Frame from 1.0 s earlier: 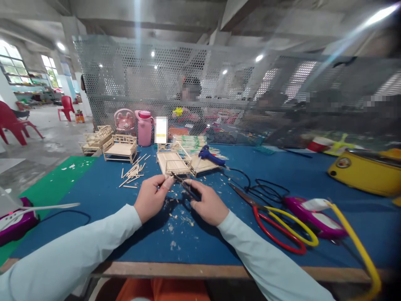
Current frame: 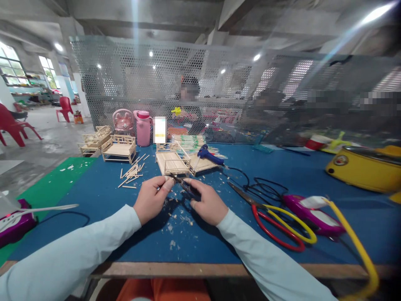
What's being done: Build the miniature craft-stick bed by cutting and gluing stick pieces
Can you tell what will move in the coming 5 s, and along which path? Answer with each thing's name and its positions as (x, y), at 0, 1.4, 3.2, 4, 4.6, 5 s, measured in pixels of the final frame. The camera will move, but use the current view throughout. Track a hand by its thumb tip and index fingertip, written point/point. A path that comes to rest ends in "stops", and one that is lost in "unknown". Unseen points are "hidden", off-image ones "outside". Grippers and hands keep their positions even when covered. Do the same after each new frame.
thin wooden stick: (172, 177) (169, 180) (156, 168) (170, 180) (170, 182) (174, 183)
left hand: (172, 180)/(170, 192) (170, 179)/(160, 192) (157, 171)/(160, 165) (173, 183)/(163, 167) (173, 184)/(164, 198) (174, 182)/(164, 198)
right hand: (193, 201)/(178, 183) (195, 201)/(180, 193) (198, 198)/(186, 176) (195, 201)/(181, 184) (191, 200)/(180, 184) (190, 195)/(186, 180)

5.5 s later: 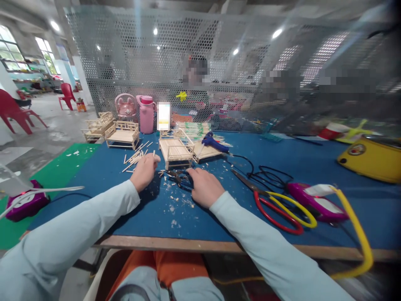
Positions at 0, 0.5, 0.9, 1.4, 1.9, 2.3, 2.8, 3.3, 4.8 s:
dark-handled cutting pliers: (179, 177) (185, 173) (185, 173) (188, 174) (186, 174) (188, 175) (184, 178) (184, 175) (187, 175)
thin wooden stick: (154, 155) (169, 162) (171, 162) (175, 167) (174, 166) (176, 166) (176, 168) (179, 168) (175, 165)
left hand: (154, 159)/(159, 162) (171, 163)/(165, 176) (175, 164)/(170, 175) (176, 170)/(172, 181) (174, 169)/(170, 182) (178, 172)/(171, 182) (177, 169)/(164, 183) (180, 170)/(167, 185) (175, 168)/(169, 182)
right hand: (195, 187)/(187, 174) (198, 186)/(184, 166) (198, 187)/(184, 166) (198, 187)/(184, 169) (197, 188)/(183, 169) (196, 188)/(183, 171) (192, 186)/(184, 170) (191, 178)/(187, 166) (197, 188)/(181, 168)

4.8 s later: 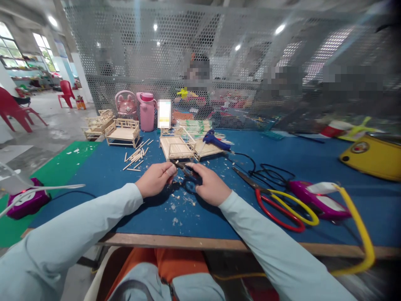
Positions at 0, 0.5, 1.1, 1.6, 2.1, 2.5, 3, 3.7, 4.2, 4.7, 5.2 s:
dark-handled cutting pliers: (189, 173) (189, 173) (189, 178) (196, 171) (222, 176) (215, 167) stops
thin wooden stick: (176, 163) (177, 164) (177, 168) (166, 159) hidden hidden hidden hidden hidden hidden hidden
short wooden stick piece: hidden hidden hidden hidden hidden hidden hidden hidden hidden (169, 177) (173, 169)
left hand: (177, 167)/(171, 180) (178, 168)/(173, 180) (179, 167)/(170, 188) (166, 160)/(160, 172) (149, 160)/(145, 157) (161, 169)/(165, 174) (160, 169)/(166, 169) (155, 156)/(160, 153) (163, 158)/(168, 149) (162, 157)/(165, 149) (172, 170)/(172, 171)
right hand: (199, 186)/(182, 166) (197, 186)/(182, 170) (195, 187)/(181, 172) (203, 184)/(189, 164) (214, 178)/(226, 173) (209, 184)/(207, 179) (236, 211)/(235, 209) (183, 179)/(182, 184) (172, 181)/(169, 177) (169, 180)/(168, 181) (173, 168)/(177, 177)

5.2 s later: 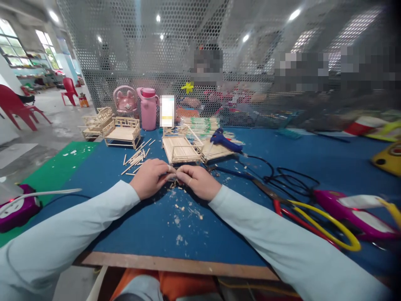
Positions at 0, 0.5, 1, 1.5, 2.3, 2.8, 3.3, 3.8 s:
short wooden stick piece: (175, 173) (175, 167) (175, 155) (176, 154) (171, 153) (169, 153) (170, 153) (174, 154)
left hand: (175, 175)/(175, 175) (172, 167)/(174, 168) (174, 160)/(166, 141) (177, 159)/(171, 146) (172, 156)/(170, 144) (172, 157)/(169, 147) (171, 157)/(169, 148) (167, 159)/(175, 158)
right hand: (176, 173)/(180, 182) (179, 173)/(175, 171) (179, 155)/(176, 157) (179, 154)/(176, 156) (183, 158)/(184, 162) (218, 181)/(216, 182) (218, 144)/(221, 140) unknown

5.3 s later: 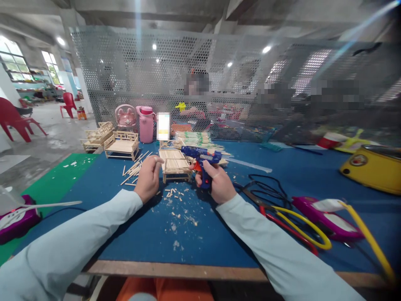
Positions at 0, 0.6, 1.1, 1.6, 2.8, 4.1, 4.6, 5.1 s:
blue hot glue gun: (203, 158) (193, 166) (193, 166) (193, 166) (223, 147) (208, 153) stops
short wooden stick piece: (161, 161) (155, 163) (157, 162) (155, 161) (157, 162) (165, 165) stops
left hand: (159, 162)/(164, 164) (156, 160)/(157, 168) (157, 161)/(158, 170) (154, 159)/(156, 172) (157, 161)/(158, 168) (164, 163)/(166, 168) (168, 171)/(168, 168) (168, 170)/(168, 168)
right hand: (201, 160)/(194, 165) (194, 170)/(197, 183) unknown

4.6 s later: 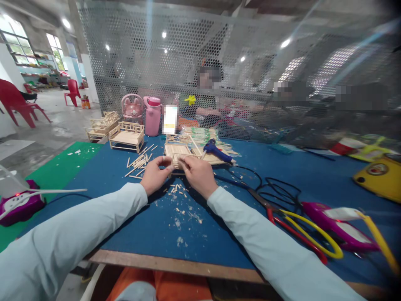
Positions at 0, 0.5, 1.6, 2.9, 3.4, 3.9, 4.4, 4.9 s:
left hand: (174, 167)/(173, 163) (173, 165)/(173, 163) (168, 169)/(168, 157) (176, 163)/(178, 162) (173, 163)/(176, 166) (174, 163)/(177, 166) (162, 166)/(167, 150) (162, 150)/(157, 152)
right hand: (179, 162)/(176, 161) (178, 161)/(175, 161) (182, 164)/(176, 157) (178, 160)/(174, 161) (182, 160)/(177, 158) (178, 160)/(175, 164) (178, 160)/(174, 161) (188, 164)/(183, 160)

